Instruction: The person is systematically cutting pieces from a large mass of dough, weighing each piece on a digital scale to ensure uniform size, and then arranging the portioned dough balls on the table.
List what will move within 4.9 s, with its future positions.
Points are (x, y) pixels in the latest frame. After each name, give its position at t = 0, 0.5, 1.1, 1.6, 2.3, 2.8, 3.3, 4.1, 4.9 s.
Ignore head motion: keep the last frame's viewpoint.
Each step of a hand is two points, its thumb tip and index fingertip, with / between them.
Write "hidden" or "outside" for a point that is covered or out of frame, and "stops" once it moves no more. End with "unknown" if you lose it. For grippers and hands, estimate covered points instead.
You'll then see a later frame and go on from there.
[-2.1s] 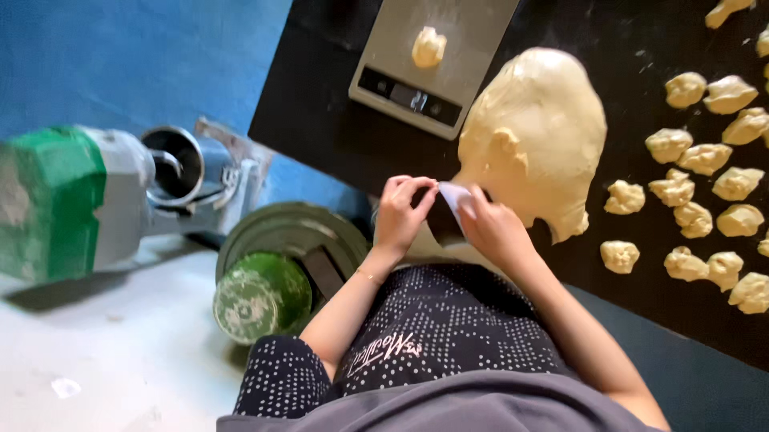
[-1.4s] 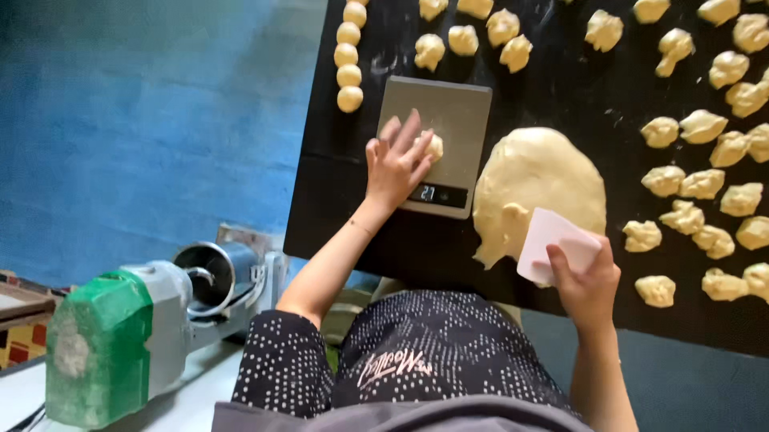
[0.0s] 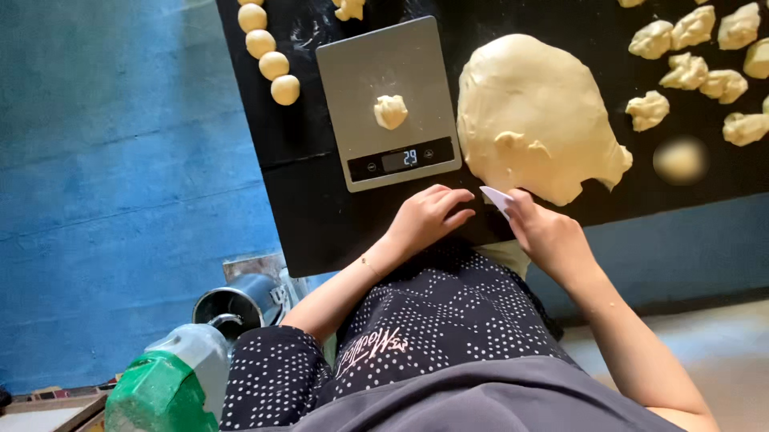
white plastic dough scraper: (499, 200) (488, 201) (561, 178) (562, 178) (587, 187) (567, 190) (508, 192) outside (549, 190)
small dough piece: (389, 112) (389, 112) (386, 116) (387, 121) (388, 116) (383, 111) (460, 165) outside hidden
left hand: (470, 208)/(472, 197) (473, 208)/(472, 199) (386, 127)/(379, 124) (385, 133)/(345, 100) (395, 143)/(391, 97) (381, 114)/(385, 99) (461, 180)/(459, 168) outside (531, 150)/(519, 116)
right hand: (514, 216)/(513, 202) (492, 212)/(501, 196) (560, 178)/(587, 169) (563, 175)/(591, 172) (595, 186)/(631, 186) (576, 184)/(604, 176) (525, 174)/(510, 162) outside (564, 203)/(566, 181)

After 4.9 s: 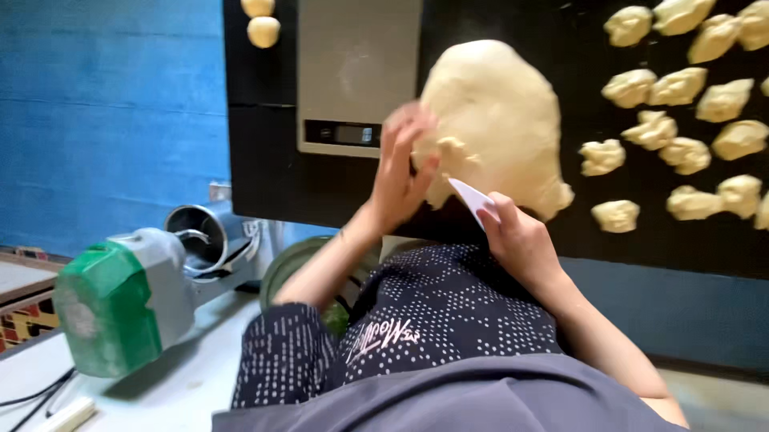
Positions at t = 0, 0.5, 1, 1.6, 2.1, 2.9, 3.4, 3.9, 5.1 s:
white plastic dough scraper: (473, 200) (439, 171) (436, 203) (414, 216) (470, 199) (458, 178) (410, 178) (473, 188) (548, 246)
small dough piece: hidden hidden (406, 188) (384, 200) (337, 86) (332, 77) stops
left hand: (436, 156)/(432, 119) (411, 211)/(404, 182) (400, 204)/(399, 181) (375, 196)/(378, 181) (328, 95)/(349, 79) (422, 192)/(435, 181) (388, 189)/(403, 186) (365, 175)/(367, 163) (256, 92)/(239, 65)
right hand: (483, 217)/(491, 197) (444, 191)/(450, 171) (439, 224)/(448, 218) (412, 219)/(429, 193) (466, 202)/(496, 201) (461, 189)/(473, 176) (431, 198)/(418, 181) (478, 218)/(479, 205) (545, 236)/(540, 210)

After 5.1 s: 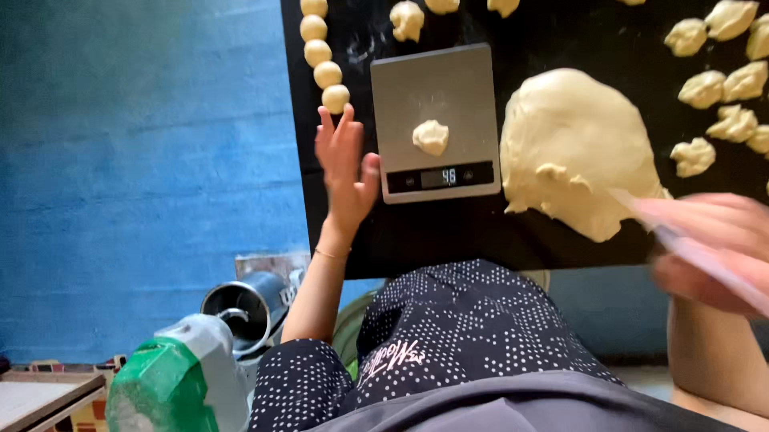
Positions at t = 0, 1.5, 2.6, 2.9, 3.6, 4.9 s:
white plastic dough scraper: (697, 254) (558, 241) (577, 214) (611, 211) (637, 241) (721, 205)
small dough piece: (430, 137) (495, 215) (440, 110) (450, 111) (443, 116) (482, 100)
left hand: (372, 156)/(364, 134) (482, 216)/(492, 204) (454, 129)/(472, 101) (477, 126)/(485, 88) (510, 219)/(518, 219) (483, 102)/(490, 82)
right hand: (691, 245)/(671, 221) (553, 247)/(564, 229) (575, 226)/(584, 202) (607, 217)/(620, 204) (633, 243)/(650, 240) (732, 200)/outside

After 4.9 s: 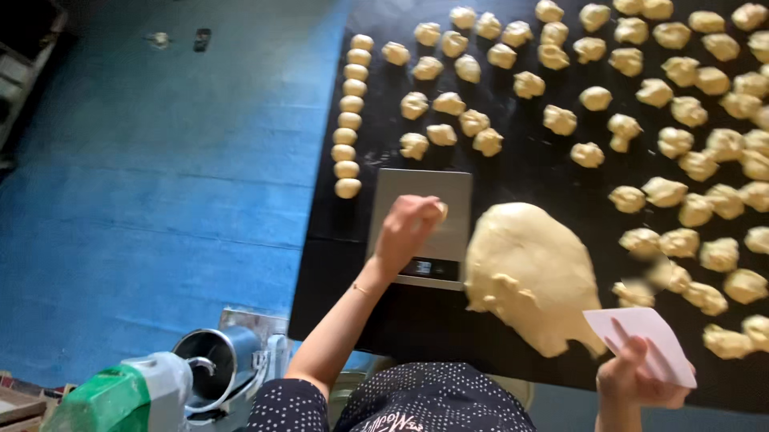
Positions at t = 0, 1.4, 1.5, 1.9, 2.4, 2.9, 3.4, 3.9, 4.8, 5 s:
white plastic dough scraper: (639, 343) (591, 228) (513, 208) (455, 197) (488, 221) (508, 288) (515, 311) (484, 300) (464, 317) (474, 312)
small dough piece: (437, 211) (541, 116) (541, 116) (541, 116) hidden hidden hidden hidden hidden hidden
small dough piece: hidden hidden hidden hidden hidden hidden hidden (479, 311) (465, 328) (462, 325)
silver digital kitchen scale: (419, 228) (419, 228) (419, 228) (417, 218) (414, 218) (407, 215) stops
left hand: (436, 213)/(438, 200) (374, 205)/(361, 204) (377, 210)/(369, 210) (370, 213)/(368, 210) (371, 224)/(358, 203) (482, 314)/(467, 282) (509, 331)/(469, 293) (476, 326)/(461, 299) (461, 334)/(438, 308) (476, 349)/(444, 317)
right hand: (647, 340)/(687, 361) (596, 228)/(572, 228) (530, 206)/(505, 198) (456, 189)/(460, 190) (480, 223)/(495, 217) (512, 305)/(517, 286) (502, 320)/(523, 304) (504, 318)/(496, 309) (486, 328)/(476, 315) (478, 318)/(481, 299)

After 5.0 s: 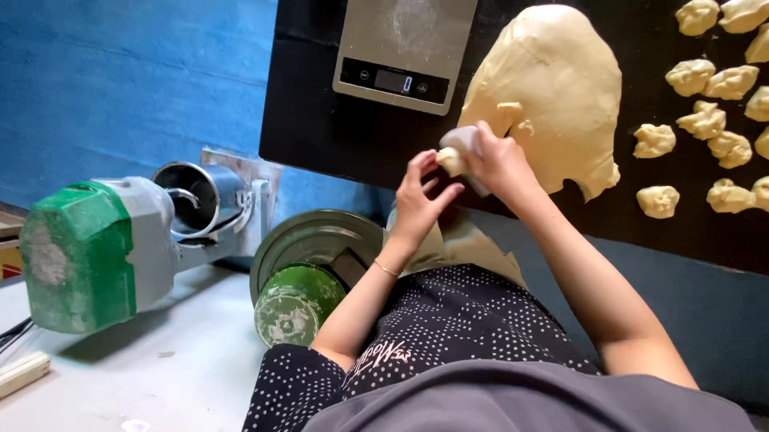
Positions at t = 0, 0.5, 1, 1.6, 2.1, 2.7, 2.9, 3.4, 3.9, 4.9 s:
white plastic dough scraper: (465, 151) (536, 168) (569, 152) (570, 141) (544, 132) (563, 141) (567, 139) (566, 152) (578, 158) (482, 147)
small dough piece: (449, 161) (411, 64) (394, 22) stops
left hand: (460, 184)/(431, 150) (413, 79)/(421, 52) (391, 2)/outside (316, 110)/(318, 70) (317, 262)/(287, 259) (347, 269)/(322, 257) (354, 273)/(323, 262) (363, 274)/(320, 266) (360, 262)/(320, 264) (443, 149)/(458, 142)
right hand: (468, 158)/(476, 137) (523, 167)/(552, 158) (567, 144)/(593, 139) (567, 134)/(596, 129) (543, 124)/(575, 114) (563, 135)/(595, 125) (566, 134)/(600, 126) (563, 146)/(594, 139) (573, 154)/(604, 148) (484, 159)/(485, 147)

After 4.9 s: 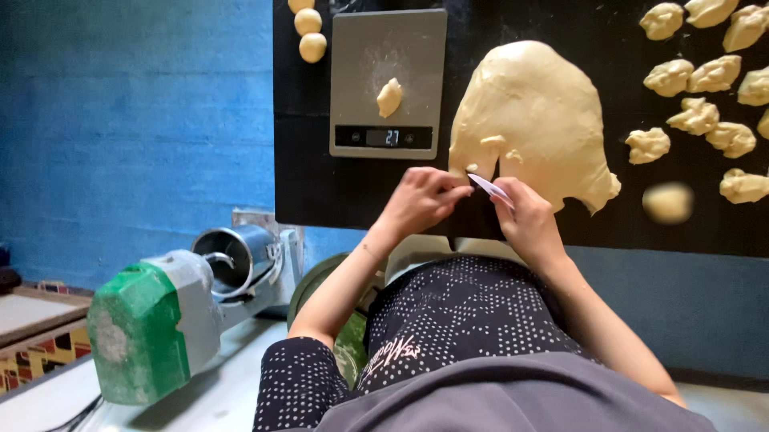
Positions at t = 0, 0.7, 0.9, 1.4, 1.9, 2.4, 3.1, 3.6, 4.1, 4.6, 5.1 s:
white plastic dough scraper: (490, 190) (456, 184) (455, 213) (505, 176) (518, 165) (554, 151) (618, 179) (679, 229) (678, 204) (699, 182) (614, 111)
small dough piece: (389, 97) (389, 97) (389, 97) (389, 96) (379, 91) (379, 91) (424, 38) outside outside stops
left hand: (454, 196)/(466, 189) (451, 209)/(452, 200) (429, 201)/(429, 192) (390, 112)/(396, 82) (341, 74)/(281, 6) (321, 62)/(329, 67) (438, 43)/(457, 27) outside outside outside (489, 82)/(497, 64)
right hand: (494, 199)/(493, 190) (471, 191)/(468, 172) (461, 221)/(466, 196) (486, 174)/(513, 155) (504, 161)/(529, 130) (541, 145)/(575, 119) (616, 169)/(653, 159) (683, 220)/(712, 234) (683, 193)/(710, 207) (707, 176)/(736, 190) (589, 131)/(643, 121)

